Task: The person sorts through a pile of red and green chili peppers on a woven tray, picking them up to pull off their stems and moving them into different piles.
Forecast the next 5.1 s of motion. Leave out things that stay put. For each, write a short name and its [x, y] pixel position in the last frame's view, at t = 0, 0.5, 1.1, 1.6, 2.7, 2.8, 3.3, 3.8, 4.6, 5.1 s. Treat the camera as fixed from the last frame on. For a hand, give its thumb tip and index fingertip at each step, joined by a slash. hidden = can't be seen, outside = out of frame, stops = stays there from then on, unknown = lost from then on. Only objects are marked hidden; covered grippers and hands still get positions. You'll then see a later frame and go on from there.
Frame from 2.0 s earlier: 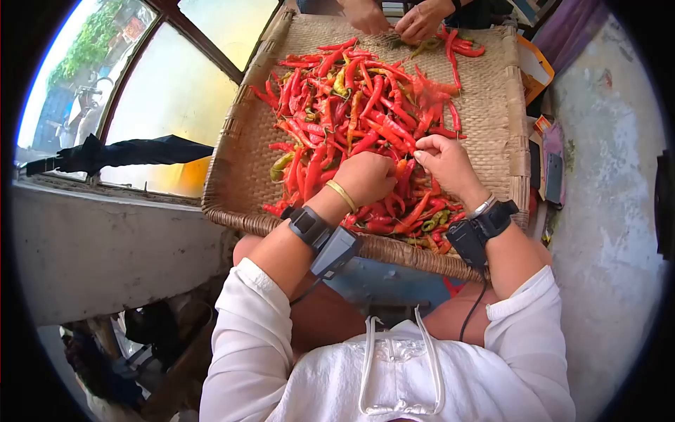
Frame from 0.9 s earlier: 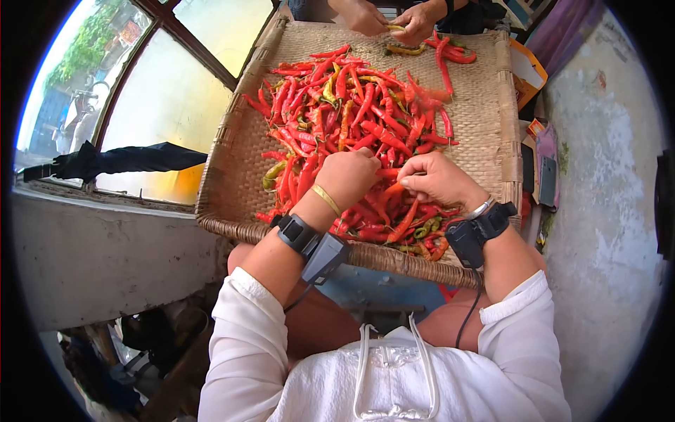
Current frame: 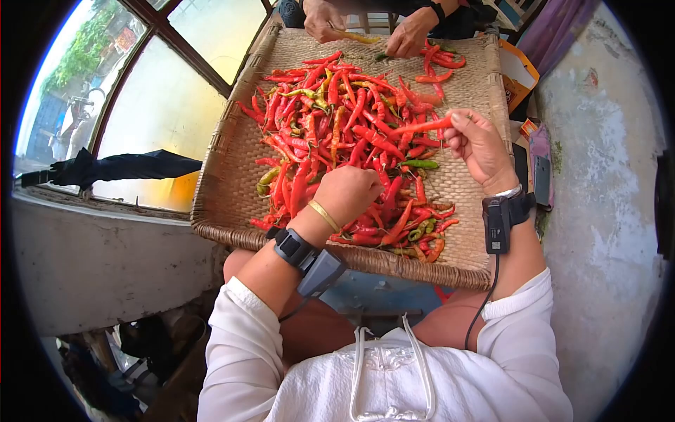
curved orange-red chili pepper: hidden hidden hidden hidden hidden hidden hidden hidden [388, 163] [397, 177]
left hand: [380, 190]/[370, 188] [385, 209]/[380, 199] [393, 192]/[386, 182] [370, 158]/[370, 136] [338, 166]/[332, 145] [343, 172]/[339, 156] [342, 174]/[344, 166] [364, 196]/[363, 191] [393, 182]/[388, 180] [390, 195]/[393, 186]
right hand: [447, 122]/[441, 126] [404, 185]/[401, 173] [400, 167]/[395, 161] [451, 119]/[444, 119] [420, 144]/[416, 139] [399, 176]/[398, 167] [390, 216]/[389, 197] [401, 211]/[394, 196] [426, 143]/[420, 131] [398, 179]/[395, 173]

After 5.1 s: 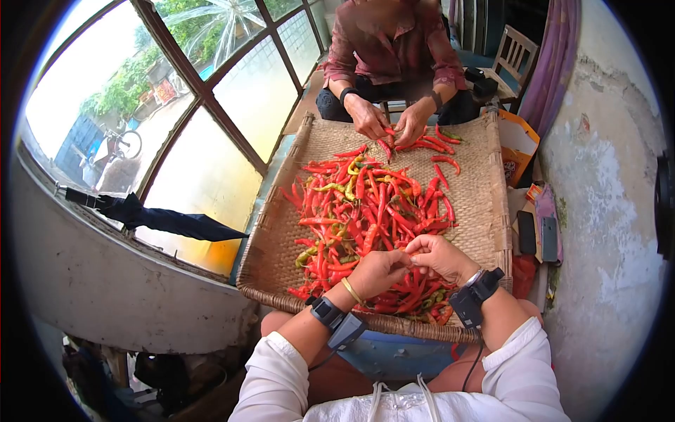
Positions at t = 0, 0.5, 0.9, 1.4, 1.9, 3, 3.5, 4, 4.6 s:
red chili pepper: hidden hidden hidden hidden hidden [409, 255] [426, 241] hidden hidden
left hand: [404, 271]/[407, 264] [389, 289]/[391, 281] [401, 265]/[399, 253] [391, 275]/[391, 257] [386, 272]/[388, 265] [399, 269]/[401, 257] [410, 267]/[410, 255] [394, 281]/[396, 271] [405, 265]/[403, 261]
right hand: [410, 258]/[408, 253] [416, 245]/[412, 237] [404, 262]/[406, 267] [446, 211]/[441, 208] [417, 254]/[420, 238] [419, 254]/[415, 248] [442, 224]/[436, 223] [408, 268]/[412, 253] [415, 247]/[409, 228]

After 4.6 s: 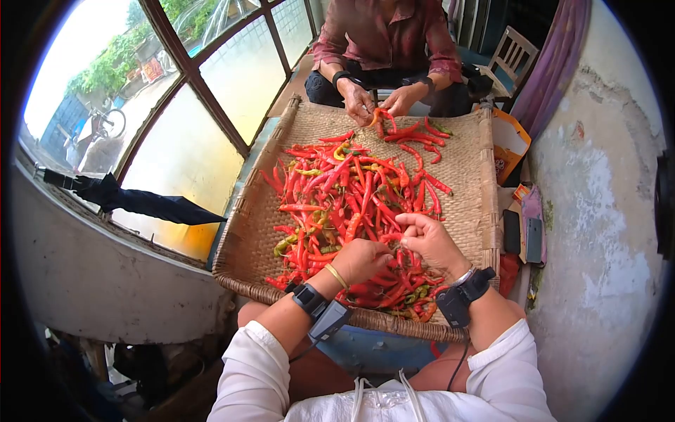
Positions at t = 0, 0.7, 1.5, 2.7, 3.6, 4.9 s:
short red chili pepper: hidden hidden hidden [384, 261] [395, 237] hidden
left hand: [390, 258]/[388, 254] [370, 276]/[368, 269] [368, 265]/[376, 256] [367, 273]/[364, 271] [384, 240]/[385, 243] [358, 237]/[359, 223]
right hand: [402, 240]/[397, 221] [390, 271]/[392, 260] [411, 279]/[407, 272] [394, 274]/[394, 263] [408, 225]/[398, 225] [436, 201]/[430, 198]

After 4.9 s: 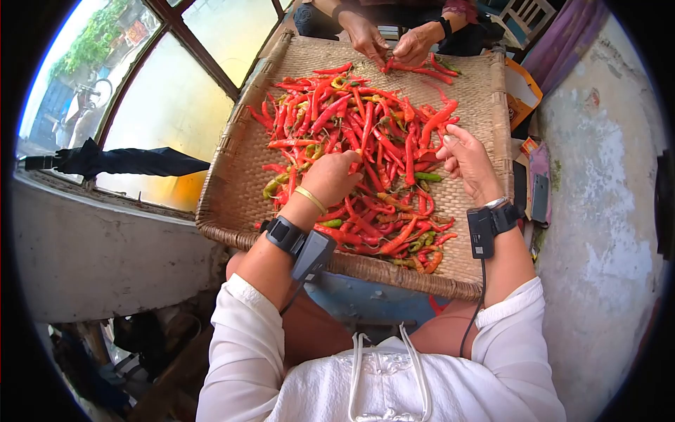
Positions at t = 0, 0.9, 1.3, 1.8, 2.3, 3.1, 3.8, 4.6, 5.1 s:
long red chili pepper: hidden hidden hidden hidden hidden hidden [422, 124] [455, 94] [455, 94]
left hand: [357, 175]/[358, 159] [367, 214]/[368, 209] [351, 243]/[350, 241] [366, 225]/[388, 192] [378, 198]/[388, 175] [387, 185]/[386, 169] [383, 188]/[378, 158] [391, 187]/[392, 182] [375, 186]/[372, 174]
right hand: [447, 137]/[440, 135] [458, 131]/[453, 125] [400, 261]/[397, 260] [413, 214]/[404, 189] [411, 215]/[406, 201] [439, 144]/[429, 144] [453, 132]/[446, 130] [395, 204]/[394, 193] [445, 137]/[442, 137]

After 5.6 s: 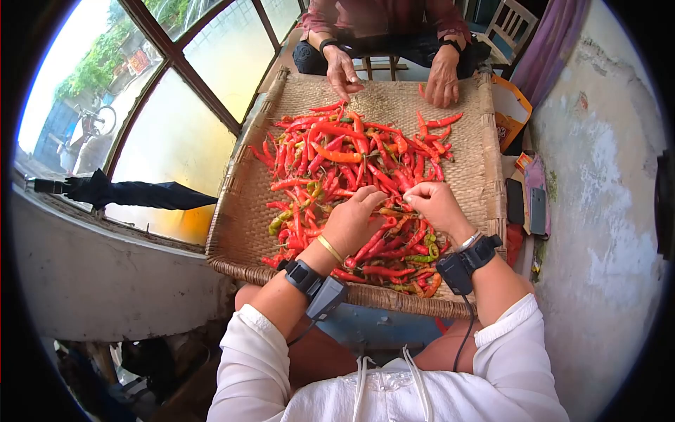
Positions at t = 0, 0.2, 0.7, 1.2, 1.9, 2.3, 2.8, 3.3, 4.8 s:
red chili pepper: hidden hidden hidden hidden hidden [392, 222] [398, 200] [420, 169] hidden
left hand: [380, 226]/[386, 199] [384, 228]/[386, 216] [328, 201]/[315, 187] [329, 208]/[322, 198] [383, 222]/[384, 219] [388, 231]/[384, 223] [396, 234]/[389, 229] [382, 236]/[376, 231] [382, 234]/[387, 228]
right hand: [407, 199]/[405, 200] [394, 229]/[393, 229] [432, 175]/[427, 165] [398, 223]/[390, 220] [386, 230]/[378, 223] [396, 217]/[400, 223] [418, 183]/[407, 183] [441, 163]/[431, 161] [443, 180]/[432, 170]

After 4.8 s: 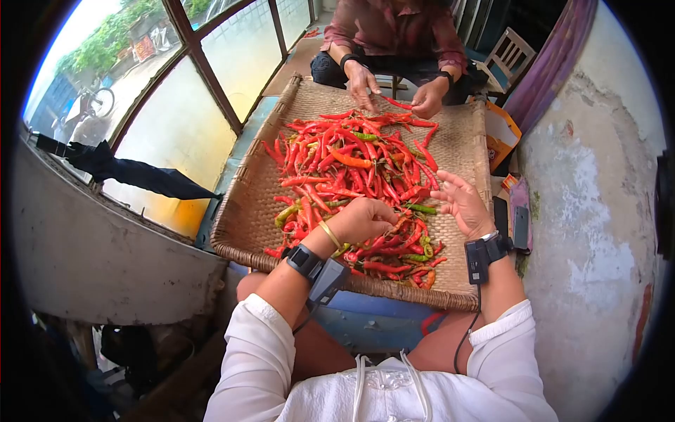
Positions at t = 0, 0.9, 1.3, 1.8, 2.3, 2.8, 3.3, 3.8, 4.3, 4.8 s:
slender red chili pepper: hidden hidden [381, 231] [397, 218] [446, 158] stops
curved green chili pepper: hidden hidden hidden hidden [390, 221] [396, 217] [418, 166] [431, 165] stops
left hand: [388, 228]/[392, 224] [365, 229]/[361, 216] [365, 225]/[361, 225] [389, 219]/[387, 213] [378, 234]/[383, 214] [395, 232]/[390, 217] [383, 218]/[380, 210] [377, 229]/[377, 222] [380, 245]/[375, 238] [378, 253]/[373, 247]
right hand: [444, 184]/[434, 176] [439, 181]/[438, 172] [399, 233]/[393, 227] [406, 219]/[400, 220] [415, 204]/[408, 197] [408, 210]/[403, 202] [443, 176]/[437, 164] [404, 217]/[399, 214] [440, 180]/[438, 172] [400, 252]/[396, 241]

